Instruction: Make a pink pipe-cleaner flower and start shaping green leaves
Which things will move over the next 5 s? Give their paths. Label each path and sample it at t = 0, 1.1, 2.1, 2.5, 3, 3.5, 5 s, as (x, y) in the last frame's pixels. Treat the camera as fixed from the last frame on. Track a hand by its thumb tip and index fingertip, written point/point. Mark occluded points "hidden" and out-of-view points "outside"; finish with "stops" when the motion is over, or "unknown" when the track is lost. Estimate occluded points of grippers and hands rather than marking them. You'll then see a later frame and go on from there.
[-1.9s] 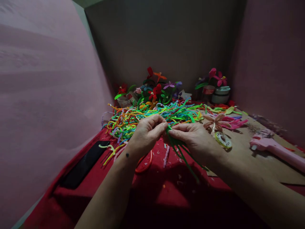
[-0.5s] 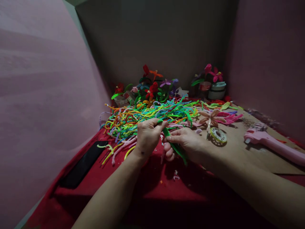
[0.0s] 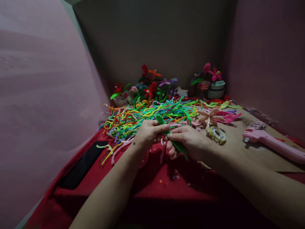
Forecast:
green pipe-cleaner leaf: (169, 135) (168, 133) (167, 129) (165, 128) (165, 125) (173, 134) (168, 127)
left hand: (171, 125)/(164, 133) (170, 124)/(165, 129) (169, 123)/(162, 130) (168, 123)/(163, 132) (160, 117)/(156, 117) (172, 135)/(171, 139) (169, 129)/(171, 134)
right hand: (167, 138)/(166, 143) (166, 137)/(166, 140) (169, 137)/(171, 138) (169, 134)/(170, 136) (171, 132)/(174, 137) (172, 137)/(177, 144) (173, 129)/(173, 134)

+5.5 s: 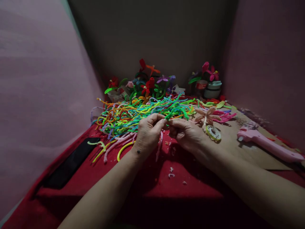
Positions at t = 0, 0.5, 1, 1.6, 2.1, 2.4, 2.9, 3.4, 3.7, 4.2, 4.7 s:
green pipe-cleaner leaf: (167, 118) (168, 122) (167, 122) (173, 124) (170, 121) (166, 118) (159, 112) (159, 117) (162, 125) (160, 125) (160, 118)
left hand: (167, 120)/(168, 124) (165, 125)/(168, 129) (167, 125)/(168, 128) (171, 128)/(174, 129) (166, 124)/(169, 127) (167, 129)/(166, 135) (160, 116)/(158, 118) (172, 124)/(170, 130) (165, 120)/(164, 121) (157, 113)/(154, 118) (148, 97)/(148, 104)
right hand: (170, 122)/(174, 125) (170, 125)/(170, 129) (169, 123)/(170, 126) (174, 127)/(176, 126) (175, 119)/(173, 123) (168, 129)/(169, 132) (172, 121)/(173, 127) (167, 129)/(171, 136) (169, 135)/(174, 140) (168, 136)/(173, 140) (171, 132)/(175, 137)

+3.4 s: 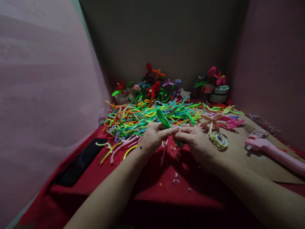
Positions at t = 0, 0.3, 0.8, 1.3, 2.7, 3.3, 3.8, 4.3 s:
green pipe-cleaner leaf: (166, 123) (168, 131) (165, 131) (164, 126) (193, 111) (189, 114) stops
left hand: (179, 130)/(176, 135) (171, 125)/(170, 126) (163, 118)/(160, 123) (155, 103)/(154, 109) (163, 122)/(160, 127) (161, 124)/(162, 128) (163, 127)/(164, 129) (159, 124)/(161, 127)
right hand: (173, 135)/(177, 142) (175, 140)/(179, 146) (174, 141)/(179, 146) (176, 137)/(180, 143) (196, 119)/(198, 109) (186, 120)/(182, 121) unknown

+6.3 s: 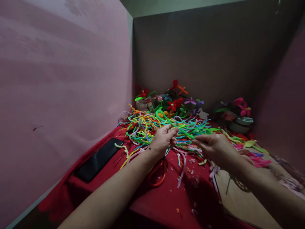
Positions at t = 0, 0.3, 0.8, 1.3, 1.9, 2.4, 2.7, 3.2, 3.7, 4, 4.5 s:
single green pipe cleaner: (160, 118) (165, 115) (169, 119) (171, 127) (180, 132) (184, 130) (185, 129) (185, 140) stops
left hand: (181, 130)/(180, 127) (173, 126)/(176, 134) (172, 125)/(176, 128) (170, 130)/(175, 127) (176, 139)/(179, 140) (178, 144)/(177, 149) (177, 144)/(176, 148) (176, 147)/(176, 148) stops
right hand: (193, 139)/(196, 149) (196, 147)/(198, 151) (158, 124)/(159, 121) (160, 134)/(158, 129) (174, 140)/(169, 140) unknown

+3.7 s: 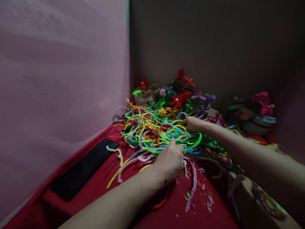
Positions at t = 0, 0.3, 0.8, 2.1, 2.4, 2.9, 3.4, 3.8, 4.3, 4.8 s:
single green pipe cleaner: (195, 144) (195, 146) (195, 144) (193, 142) (194, 142) (193, 142) (187, 137) (186, 139) (170, 129) hidden
crossed pair of green pipe cleaners: hidden hidden hidden hidden hidden hidden hidden (178, 112) (208, 85) (220, 145)
left hand: (182, 153)/(182, 154) (181, 153)/(182, 153) (182, 153)/(182, 154) (182, 150)/(181, 153) (182, 150)/(181, 153) (182, 151)/(182, 154) (182, 146)/(181, 154) (180, 147)/(181, 153) (176, 129)/(179, 135) (192, 128)/(188, 125)
right hand: (186, 129)/(182, 131) (182, 129)/(178, 130) (180, 123)/(178, 124) (199, 122)/(199, 123) (199, 123)/(199, 123) (187, 111)/(186, 109) (188, 113)/(186, 111) (176, 114)/(176, 113) (202, 89)/(203, 92) (218, 154)/(218, 153)

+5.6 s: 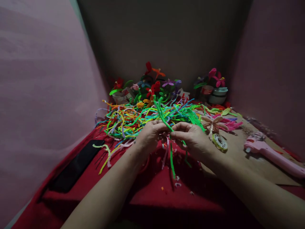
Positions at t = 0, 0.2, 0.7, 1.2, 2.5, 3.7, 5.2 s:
crossed pair of green pipe cleaners: (171, 130) (174, 130) (176, 131) (175, 133) (176, 135) (175, 135) (175, 131)
left hand: (170, 129)/(169, 130) (173, 132)/(172, 134) (179, 138)/(177, 132) (176, 136)/(175, 133) (179, 139)/(177, 138) (176, 134)/(171, 138) (175, 135)/(175, 138)
right hand: (170, 133)/(173, 132) (173, 131)/(175, 130) (175, 130)/(180, 130) (176, 135)/(176, 130) (177, 136)/(182, 137) (178, 139)/(180, 130) (178, 133)/(178, 132)

